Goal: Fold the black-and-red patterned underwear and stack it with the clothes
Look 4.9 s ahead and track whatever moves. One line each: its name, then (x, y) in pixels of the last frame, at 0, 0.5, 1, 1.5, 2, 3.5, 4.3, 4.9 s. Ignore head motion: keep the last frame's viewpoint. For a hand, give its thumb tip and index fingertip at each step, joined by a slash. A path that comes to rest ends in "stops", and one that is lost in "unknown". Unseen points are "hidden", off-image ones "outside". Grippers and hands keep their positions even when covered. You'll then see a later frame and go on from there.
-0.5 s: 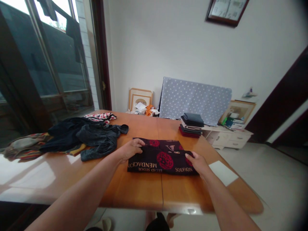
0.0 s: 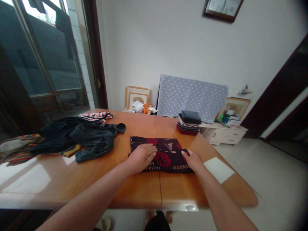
black-and-red patterned underwear: (161, 155) (159, 155) (160, 157) (159, 157) (160, 157) (159, 160) (159, 160) (157, 158)
left hand: (154, 154)/(158, 152) (155, 163)/(158, 156) (154, 163)/(157, 156) (154, 162)/(157, 156) (154, 163)/(157, 156) (136, 154)/(140, 152) (153, 168)/(157, 158) (153, 169)/(155, 155)
right hand: (182, 152)/(182, 153) (184, 154)/(183, 148) (173, 149)/(172, 146) (157, 144)/(154, 138) (159, 141)/(158, 140) (188, 159)/(184, 156) (191, 173)/(185, 169) (159, 161)/(164, 151)

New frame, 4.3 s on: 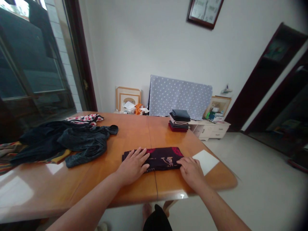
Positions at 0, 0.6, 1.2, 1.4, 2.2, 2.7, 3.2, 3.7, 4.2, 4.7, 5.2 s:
left hand: (148, 164)/(151, 155) (148, 166)/(149, 153) (150, 162)/(149, 153) (157, 152)/(156, 149) (159, 165)/(159, 152) (159, 166)/(160, 154) (158, 166)/(160, 153) (151, 164)/(148, 152) (150, 165)/(148, 152) (142, 171)/(134, 154) (140, 168)/(136, 155)
right hand: (183, 165)/(178, 163) (154, 158)/(158, 148) (173, 155)/(176, 150) (184, 151)/(182, 148) (181, 153)/(183, 149) (188, 147)/(185, 147) (165, 154)/(174, 147) (165, 154)/(174, 148) (151, 157)/(155, 148) stops

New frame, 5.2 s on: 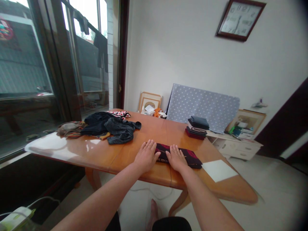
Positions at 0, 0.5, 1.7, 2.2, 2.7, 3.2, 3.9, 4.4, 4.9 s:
black-and-red patterned underwear: (165, 155) (165, 155) (174, 156) (174, 153) (168, 152) (161, 155) (158, 155) (164, 154) (163, 153)
left hand: (160, 154)/(157, 145) (174, 161)/(172, 151) (174, 157)/(175, 153) (174, 158)/(176, 149) (171, 157)/(172, 150) (151, 155)/(153, 141) (145, 141)/(148, 139) (167, 141)/(169, 137) (164, 150)/(162, 141)
right hand: (167, 152)/(171, 147) (169, 153)/(172, 147) (190, 155)/(191, 155) (188, 142)/(187, 142) (169, 139)/(170, 138) (154, 143)/(155, 142) (157, 136)/(155, 140) (174, 145)/(173, 146) (178, 140)/(174, 142)

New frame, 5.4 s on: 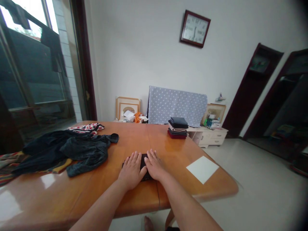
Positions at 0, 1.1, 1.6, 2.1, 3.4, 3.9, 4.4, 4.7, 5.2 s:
black-and-red patterned underwear: (144, 166) (148, 165) (147, 163) (151, 213) outside outside outside outside outside
left hand: (145, 168)/(141, 155) (145, 171)/(143, 156) (145, 174)/(144, 160) (142, 203)/(149, 197) (134, 206)/(146, 194) outside/(172, 222) outside/(160, 213) outside/(160, 212) outside/(160, 218)
right hand: (146, 158)/(148, 152) (152, 163)/(153, 165) (161, 157)/(158, 161) (172, 187)/(157, 183) (176, 227)/(163, 206) (194, 204)/(176, 193) (189, 213)/(169, 197) (183, 229)/(168, 203) outside/(172, 213)

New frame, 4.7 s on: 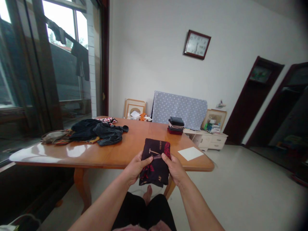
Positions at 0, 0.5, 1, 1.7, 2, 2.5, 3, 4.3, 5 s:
black-and-red patterned underwear: (155, 162) (155, 165) (153, 168) (160, 163) (157, 159) (167, 156) (170, 159) (151, 153) (154, 151)
left hand: (154, 158)/(155, 152) (152, 162)/(155, 152) (150, 156)/(153, 152) (156, 166)/(156, 160) (155, 162)/(154, 153) (168, 181)/(172, 169) (151, 157)/(156, 156) (139, 145)/(145, 149) (139, 146)/(138, 144)
right hand: (164, 155)/(160, 152) (164, 159)/(161, 154) (164, 168)/(159, 159) (169, 160)/(163, 159) (173, 157)/(169, 160) (170, 157)/(167, 154) (174, 158)/(171, 153) (163, 145)/(163, 145) (181, 150)/(183, 151)

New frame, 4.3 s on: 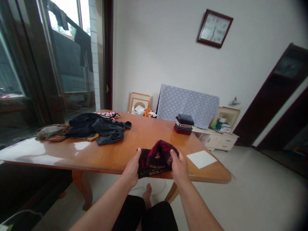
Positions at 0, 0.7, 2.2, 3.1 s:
black-and-red patterned underwear: (156, 160) (159, 155) (155, 150) (158, 147)
left hand: (142, 149)/(149, 153) (142, 149)/(141, 145) (139, 134)/(139, 134) (152, 140)/(152, 139)
right hand: (172, 151)/(171, 149) (192, 157)/(194, 157) (177, 136)/(177, 136) (168, 143)/(167, 140)

